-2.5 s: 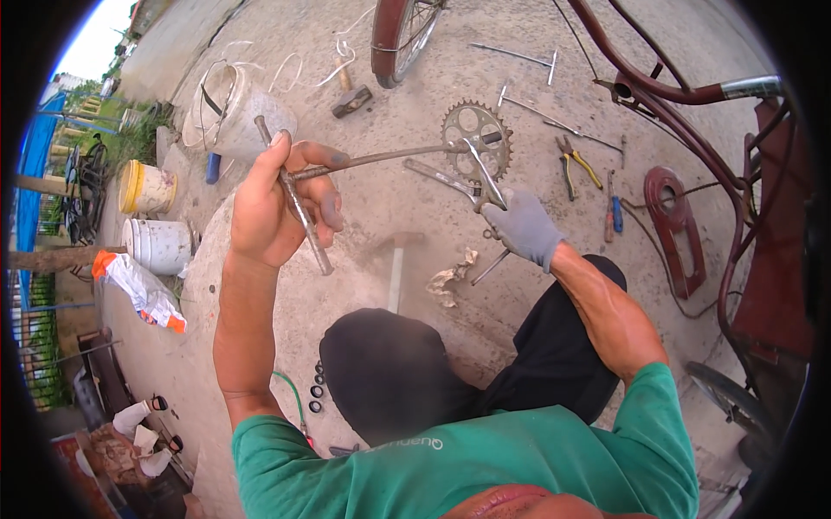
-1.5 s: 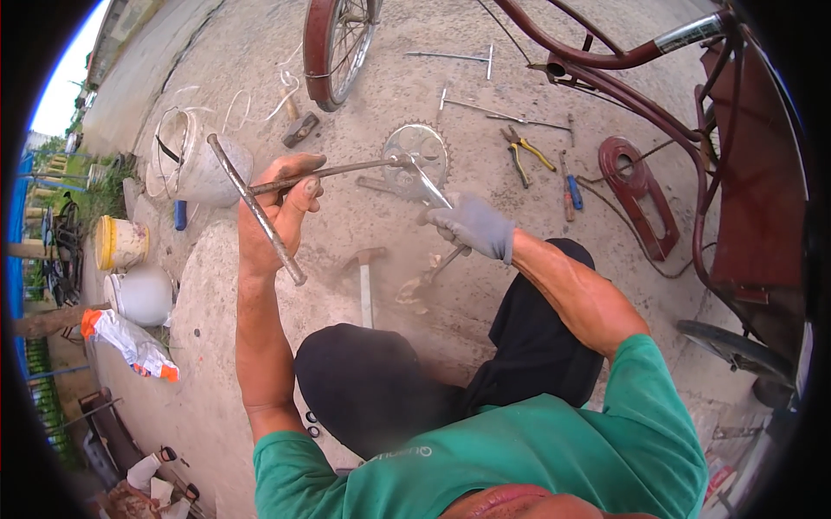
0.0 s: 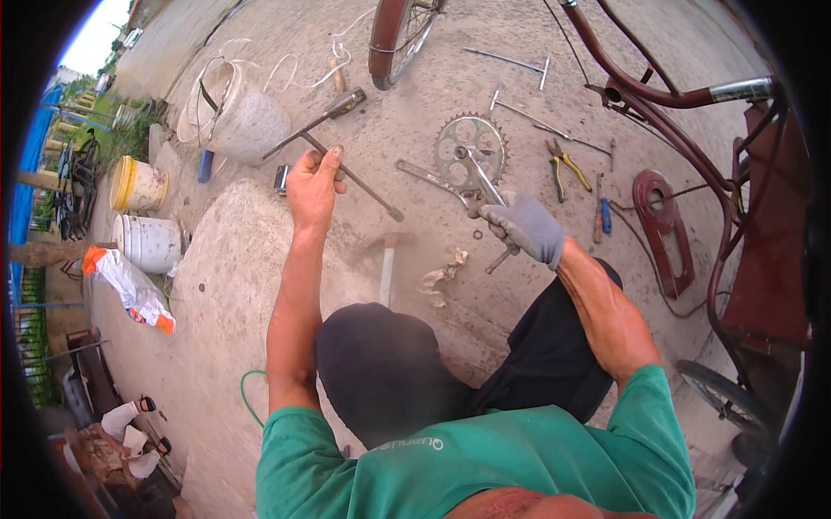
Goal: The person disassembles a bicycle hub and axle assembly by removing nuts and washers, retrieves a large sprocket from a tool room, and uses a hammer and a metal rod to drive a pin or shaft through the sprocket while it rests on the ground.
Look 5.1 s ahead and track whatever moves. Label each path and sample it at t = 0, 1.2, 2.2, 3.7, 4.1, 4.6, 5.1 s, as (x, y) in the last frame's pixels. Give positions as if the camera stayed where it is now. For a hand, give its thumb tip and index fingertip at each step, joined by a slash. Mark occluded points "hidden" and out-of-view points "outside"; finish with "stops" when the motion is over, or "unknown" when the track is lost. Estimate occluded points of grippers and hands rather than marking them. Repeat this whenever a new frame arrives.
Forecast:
dark T-handle socket wrench: (343, 169) (411, 183) stops
sprocket with crank arm: (471, 158) (433, 186) (441, 189) (475, 163) (582, 129) (607, 134) (595, 128)
left hand: (337, 151)/(337, 159) (423, 195)/(414, 187) (427, 197)/(421, 187) (411, 233)/(410, 219) (425, 267)/(425, 255) (420, 279)/(420, 271) (432, 270)/(430, 263)
right hand: (480, 211)/(487, 226) (468, 230)/(464, 223) (468, 236)/(467, 234) (510, 213)/(503, 215) (600, 186)/(595, 181) (639, 178)/(636, 171) (628, 165)/(627, 166)

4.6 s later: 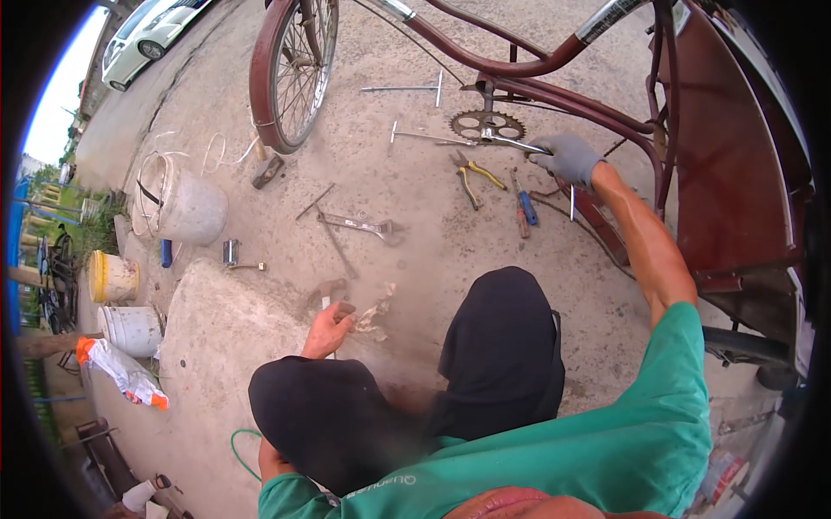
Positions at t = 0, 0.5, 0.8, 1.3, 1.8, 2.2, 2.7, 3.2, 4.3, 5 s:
sprocket with crank arm: (488, 128) (479, 126) (478, 137) (476, 85) (475, 85) (477, 88) (472, 88) (466, 109) (488, 93) (483, 92)
left hand: (353, 319)/(353, 311) (359, 308)/(358, 302) (382, 295)/(383, 290) (409, 294)/(411, 290) (413, 294)/(414, 291) (415, 295)/(416, 291) (416, 299)/(419, 295) (416, 300)/(419, 298) (411, 303)/(414, 300) (386, 298)/(391, 294)
right hand: (534, 159)/(533, 153) (520, 150)/(523, 151) (529, 163)/(530, 160) (524, 114)/(534, 119) (524, 113)/(539, 118) (527, 116)/(540, 122) (518, 122)/(531, 123) (520, 146)/(534, 148) (505, 128)/(512, 132) (506, 147)/(511, 148)

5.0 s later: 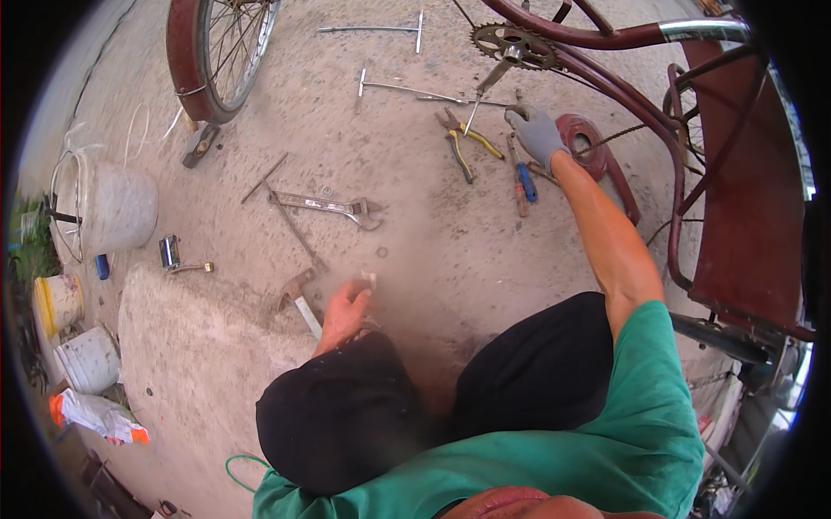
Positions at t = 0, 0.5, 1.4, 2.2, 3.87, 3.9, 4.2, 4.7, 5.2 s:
dark T-handle socket wrench: (290, 222) (290, 222) (290, 222) (304, 185) (540, 120) (539, 120) (545, 116) (551, 112) (554, 117)
claw hammer with pale handle: (304, 308) (302, 308) (290, 255) (332, 239) (364, 262) (362, 263) (366, 263) (372, 259) (374, 262)
left hand: (366, 295)/(369, 288) (318, 322)/(303, 320) (307, 249)/(298, 255) (351, 228)/(342, 220) (380, 257)/(379, 254) (379, 257)/(378, 254) (379, 258)/(378, 254) (383, 261)/(380, 259) (381, 261)/(370, 252)
right hand: (511, 112)/(511, 111) (515, 161)/(515, 163) (483, 189)/(484, 187) (428, 234)/(429, 229) (586, 140)/(594, 139) (588, 139)/(596, 138) (594, 134)/(605, 138) (596, 127)/(609, 127) (600, 131)/(611, 133)

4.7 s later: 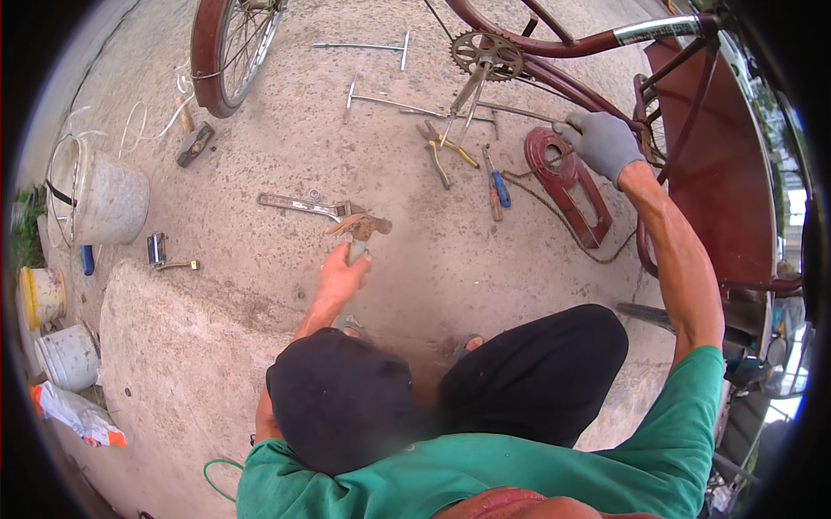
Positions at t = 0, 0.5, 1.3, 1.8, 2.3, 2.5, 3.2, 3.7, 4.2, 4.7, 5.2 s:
claw hammer with pale handle: (357, 248) (359, 255) (369, 224) (369, 224) (369, 224) (369, 224) (369, 224) (369, 224) (353, 250) (391, 226) (396, 193)
left hand: (366, 258)/(363, 257) (364, 261)/(353, 253) (483, 82)/(481, 88) (480, 79)/(476, 89) (479, 82)/(475, 92) (481, 81)/(475, 93) (472, 84)/(467, 85) (329, 257)/(319, 251) (350, 285)/(344, 281) (363, 249)/(348, 228) (367, 216)/(353, 184)

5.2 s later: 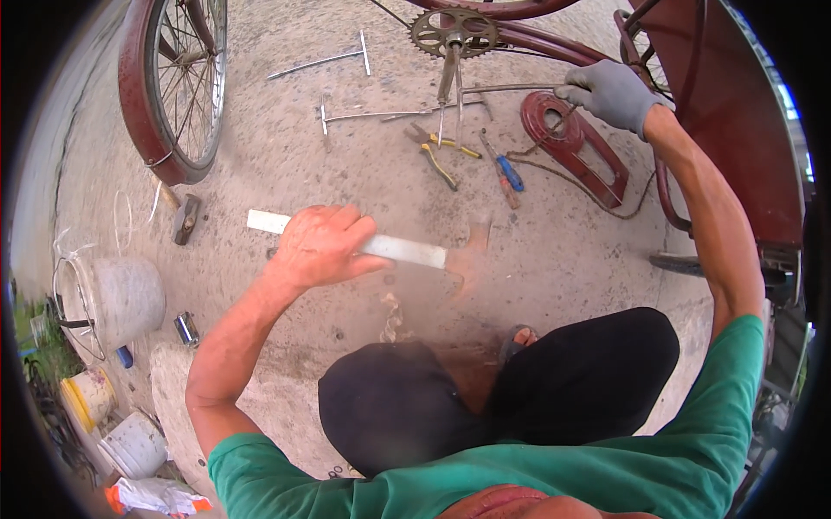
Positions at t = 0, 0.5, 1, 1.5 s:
dark T-handle socket wrench: (512, 87) (511, 87) (516, 104) (516, 264)
claw hammer with pale handle: (405, 250) (394, 243) (385, 281) (379, 287)
left hand: (381, 263)/(357, 234) (372, 258)/(349, 236) (378, 293)/(363, 275) (410, 137)/(411, 124)
right hand: (564, 90)/(575, 87) (563, 91)/(575, 89) (562, 108)/(575, 107) (550, 260)/(554, 252)

